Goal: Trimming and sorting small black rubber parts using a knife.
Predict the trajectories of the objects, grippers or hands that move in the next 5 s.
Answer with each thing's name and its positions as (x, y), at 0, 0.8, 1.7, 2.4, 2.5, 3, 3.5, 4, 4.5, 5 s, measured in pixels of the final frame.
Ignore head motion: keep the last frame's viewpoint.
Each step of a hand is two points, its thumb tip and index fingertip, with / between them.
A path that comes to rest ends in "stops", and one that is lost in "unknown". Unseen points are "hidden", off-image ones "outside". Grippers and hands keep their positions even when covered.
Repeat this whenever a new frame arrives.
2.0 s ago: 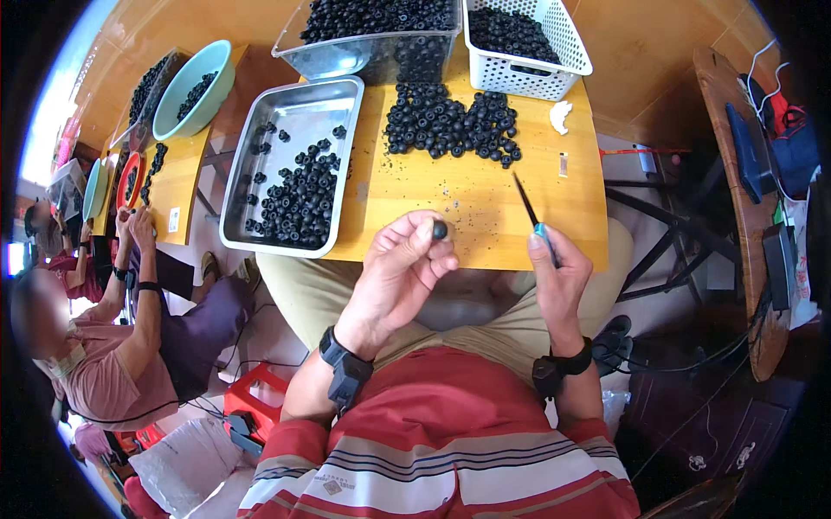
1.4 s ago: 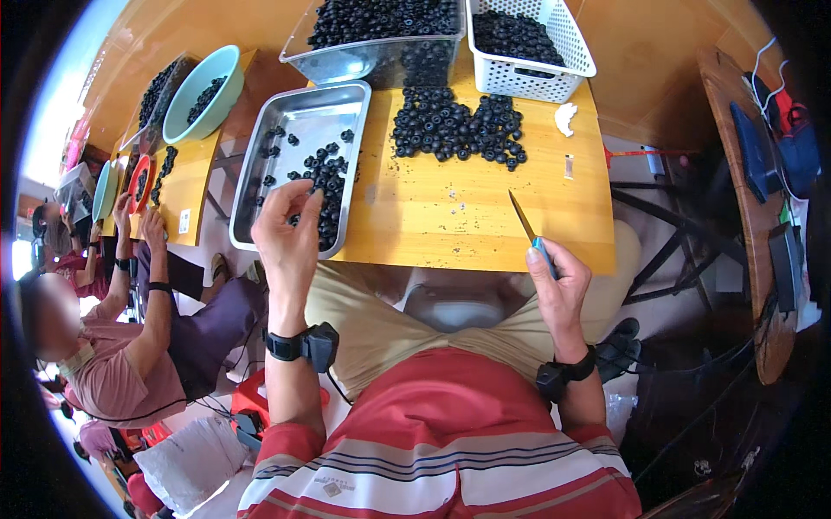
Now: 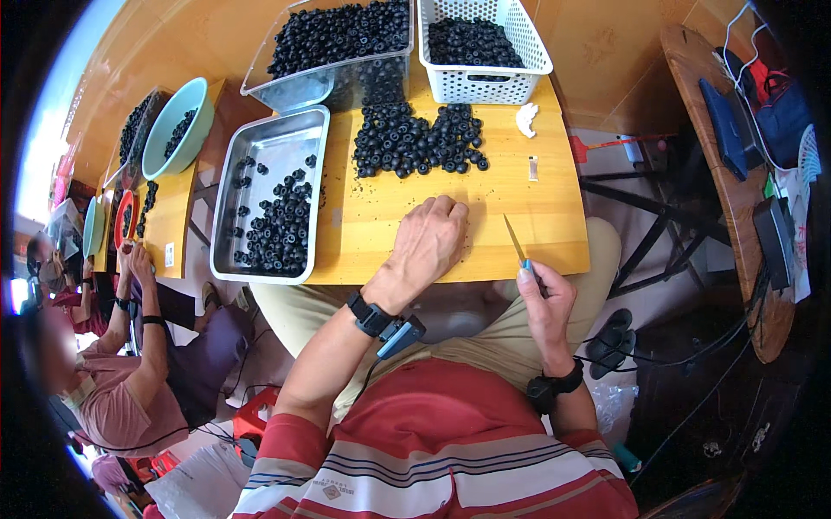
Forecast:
small knife with blue handle: (523, 258) (499, 255) (464, 266) (472, 255) (477, 253) (496, 260) (521, 269) (517, 263) (500, 257) (474, 264)
small black rubber part: hidden (436, 221) (426, 237) (385, 255) (338, 242) hidden hidden hidden hidden hidden
small black rubber part: hidden hidden hidden hidden hidden hidden hidden hidden (442, 216) (435, 235)
left hand: (458, 229)/(458, 217) (433, 224)/(438, 212) (412, 237)/(425, 228) (374, 256)/(375, 245) (335, 250)/(330, 241) (372, 225)/(366, 214) (460, 176)/(464, 163) (452, 202)/(452, 199) (433, 217)/(439, 209) (422, 234)/(430, 225)
right hand: (521, 272)/(522, 267) (497, 268)/(499, 260) (466, 279)/(470, 265) (468, 271)/(473, 257) (474, 270)/(478, 257) (494, 272)/(495, 263) (519, 280)/(520, 271) (516, 275)/(516, 268) (499, 269)/(500, 262) (472, 278)/(478, 266)

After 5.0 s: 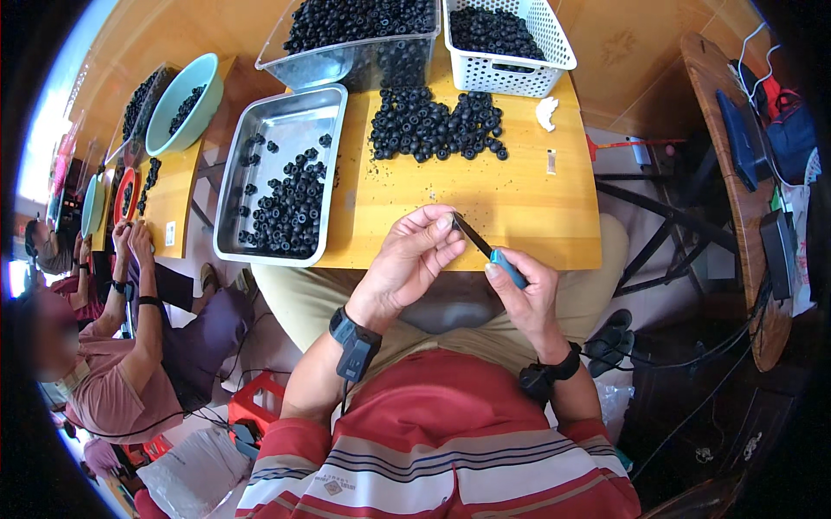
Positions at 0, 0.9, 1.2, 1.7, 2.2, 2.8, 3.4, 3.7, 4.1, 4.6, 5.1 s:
small knife with blue handle: (491, 253) (515, 241) (492, 246) (470, 247) (433, 253) (422, 246) (438, 249) (423, 267) (434, 271) (445, 260) (474, 231)
small black rubber part: (454, 222) (443, 242) (423, 231) (453, 265) hidden hidden hidden (384, 252) (394, 255) (395, 260) (377, 260)
left hand: (441, 220)/(449, 211) (428, 241)/(441, 230) (407, 235)/(417, 223) (436, 272)/(446, 260) (404, 286)/(414, 276) (391, 279)/(401, 271) (387, 275)/(397, 266) (369, 259)/(379, 245) (379, 264)/(388, 248) (382, 266)/(391, 251) (364, 265)/(366, 254)
right hand: (489, 267)/(494, 255) (514, 252)/(518, 239) (488, 264)/(493, 246) (465, 264)/(462, 252) (428, 276)/(424, 270) (421, 264)/(413, 263) (434, 272)/(425, 259) (428, 283)/(429, 254) (437, 287)/(439, 255) (449, 268)/(456, 241) (476, 242)/(479, 228)

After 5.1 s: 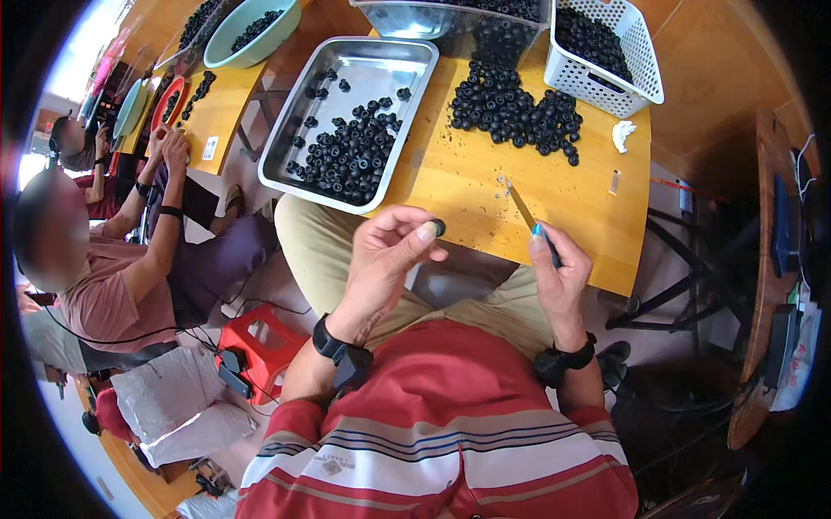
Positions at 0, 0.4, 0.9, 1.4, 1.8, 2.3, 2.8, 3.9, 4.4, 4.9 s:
small knife with blue handle: (534, 226) (558, 228) (588, 250) (593, 261) (586, 255) (577, 250) (552, 252) (594, 246) (549, 243) (557, 250)
small black rubber part: (438, 227) (361, 172) hidden hidden hidden hidden hidden hidden hidden hidden
small black rubber part: hidden hidden hidden hidden (554, 202) (543, 207) (533, 204) (521, 241) (475, 221) (393, 142)
left hand: (424, 229)/(427, 219) (366, 177)/(362, 166) (556, 181)/(565, 163) (561, 176)/(562, 167) (549, 209)/(553, 194) (542, 215)/(546, 206) (521, 202)/(531, 195) (507, 233)/(523, 226) (461, 219)/(471, 206) (397, 149)/(395, 134)
right hand: (535, 238)/(537, 224) (558, 241)/(557, 228) (588, 263)/(581, 254) (593, 274)/(588, 264) (585, 268)/(580, 260) (576, 263)/(573, 254) (552, 265)/(555, 253) (589, 257)/(587, 246) (549, 258)/(552, 240) (557, 263)/(558, 248)

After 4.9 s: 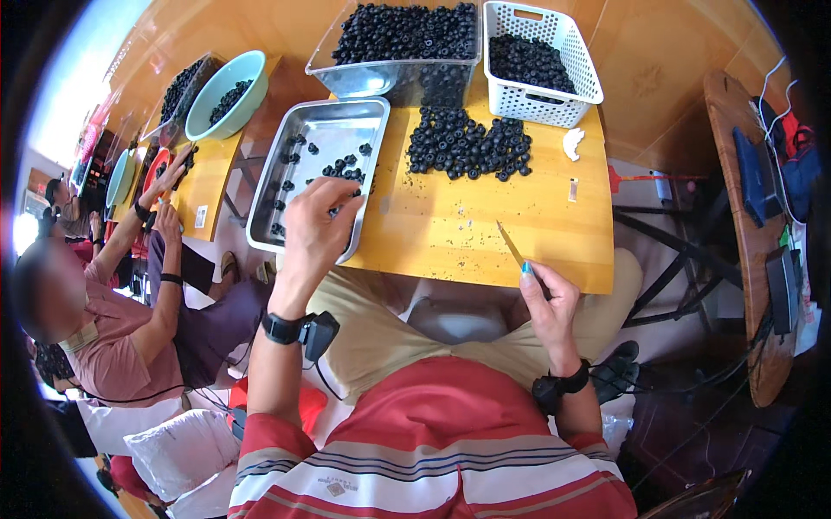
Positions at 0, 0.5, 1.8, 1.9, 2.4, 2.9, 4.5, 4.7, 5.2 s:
small knife with blue handle: (523, 263) (545, 273) (532, 271) (530, 270) (522, 266) (511, 265) (503, 265) (508, 262) (527, 265)
small black rubber part: hidden hidden (462, 212) (465, 213) (468, 219) (473, 224) (458, 249) (439, 251) hidden
left hand: (361, 198)/(357, 186) (456, 188)/(458, 173) (464, 219)/(464, 202) (465, 220)/(468, 204) (466, 224)/(469, 215) (463, 227)/(468, 214) (442, 248)/(454, 237) (424, 252)/(430, 239) (345, 212)/(341, 199)
right hand: (525, 275)/(526, 262) (545, 282)/(544, 272) (532, 282)/(532, 272) (530, 281)/(529, 271) (523, 276)/(523, 267) (513, 274)/(512, 266) (499, 279)/(504, 263) (506, 276)/(509, 262) (527, 276)/(528, 265)

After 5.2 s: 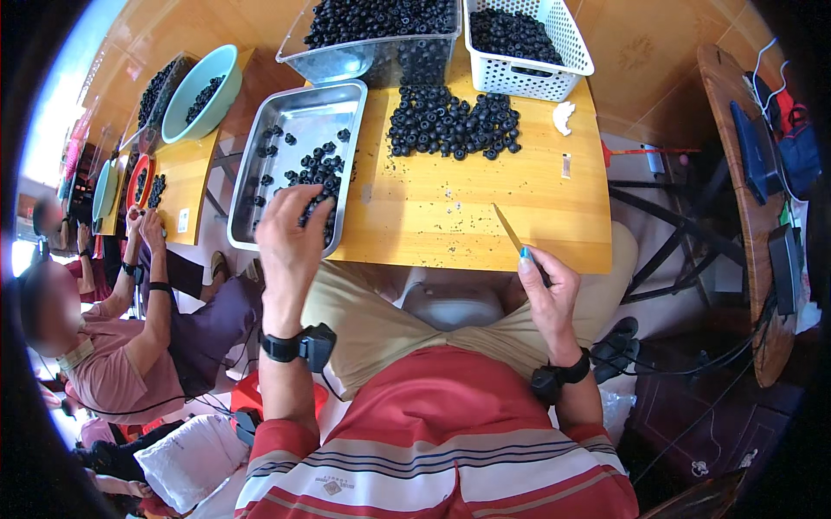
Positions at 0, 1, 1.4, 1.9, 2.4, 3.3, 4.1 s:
small knife with blue handle: (522, 249) (535, 257) (528, 255) (508, 251) (502, 251) (500, 257) (522, 243)
small black rubber part: hidden (464, 181) (467, 197) (465, 207) (467, 217) (463, 219) (323, 206)
left hand: (325, 205)/(320, 191) (460, 187)/(456, 176) (468, 205)/(469, 196) (456, 207)/(461, 199) (454, 216)/(467, 206) (449, 222)/(463, 210) (325, 217)/(318, 205)
right hand: (522, 261)/(522, 248) (535, 267)/(535, 256) (529, 265)/(528, 255) (508, 262)/(508, 250) (502, 265)/(507, 251) (497, 269)/(509, 250) (522, 255)/(525, 244)

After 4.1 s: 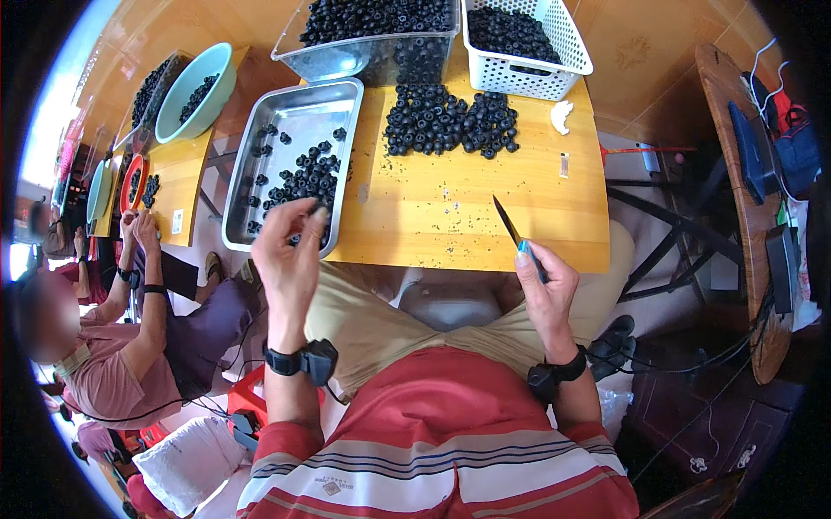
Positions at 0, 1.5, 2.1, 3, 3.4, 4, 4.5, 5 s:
small knife with blue handle: (519, 243) (516, 249) (494, 250) (481, 259) (505, 245) (469, 270) (463, 277) (460, 303)
small black rubber part: hidden (426, 189) (430, 206) (438, 228) (435, 247) (432, 257) (442, 268) (451, 279)
left hand: (321, 218)/(313, 206) (428, 197)/(424, 183) (420, 211)/(428, 188) (429, 230)/(419, 224) (424, 252)/(403, 242) (423, 256)/(404, 248) (437, 269)/(420, 258) (439, 282)/(424, 281)
right hand: (520, 255)/(523, 244) (515, 260)/(516, 249) (493, 262)/(496, 251) (483, 272)/(488, 257) (502, 258)/(502, 248) (471, 285)/(473, 263) (457, 294)/(461, 260) (462, 290)/(463, 278)

